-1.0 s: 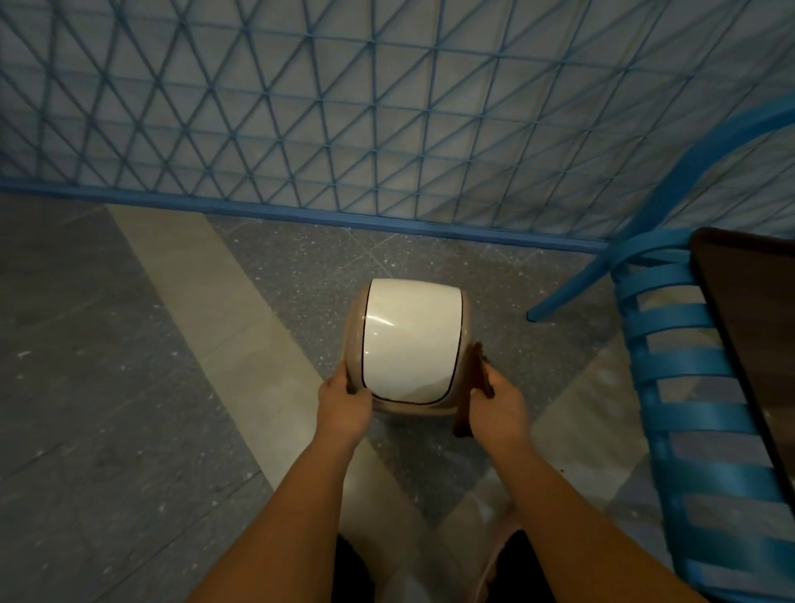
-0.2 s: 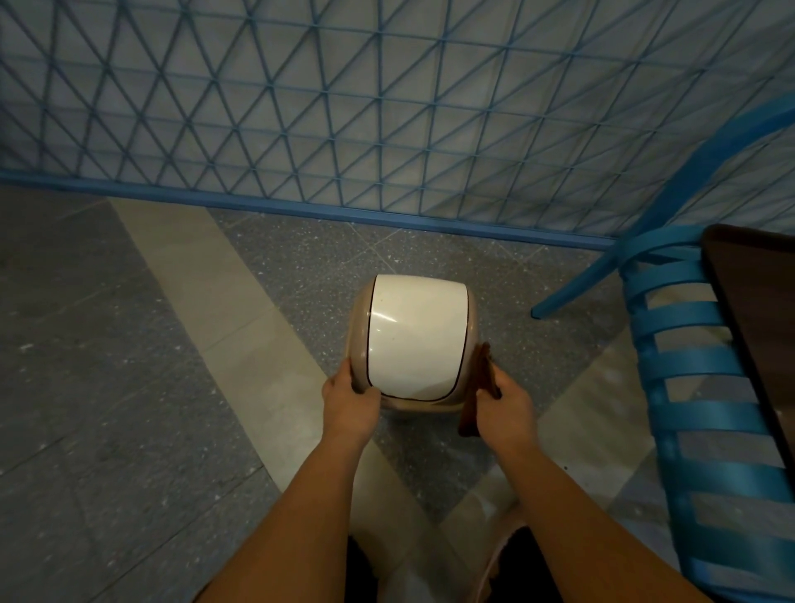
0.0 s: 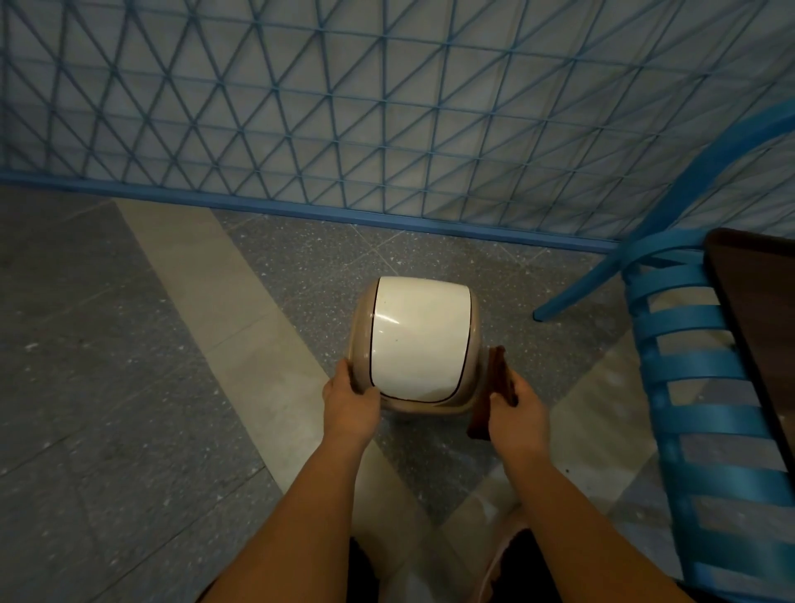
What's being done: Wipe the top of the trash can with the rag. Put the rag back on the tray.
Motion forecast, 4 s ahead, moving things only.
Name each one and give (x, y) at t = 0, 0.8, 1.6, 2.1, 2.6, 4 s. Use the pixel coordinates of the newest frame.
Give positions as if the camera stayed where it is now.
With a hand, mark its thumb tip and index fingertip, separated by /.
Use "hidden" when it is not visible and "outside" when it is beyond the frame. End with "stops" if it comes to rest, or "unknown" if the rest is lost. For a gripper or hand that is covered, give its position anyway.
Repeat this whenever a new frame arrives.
brown rag: (492, 390) (398, 298) (417, 390) (465, 354) (457, 349) outside
left hand: (376, 387)/(347, 354) (363, 293)/(392, 271) (369, 298)/(393, 267) (441, 337)/(456, 348) (446, 338)/(442, 306) outside
right hand: (497, 394)/(505, 362) (414, 322)/(396, 284) (439, 409)/(416, 382) (479, 361)/(467, 327) (468, 351)/(460, 361) outside

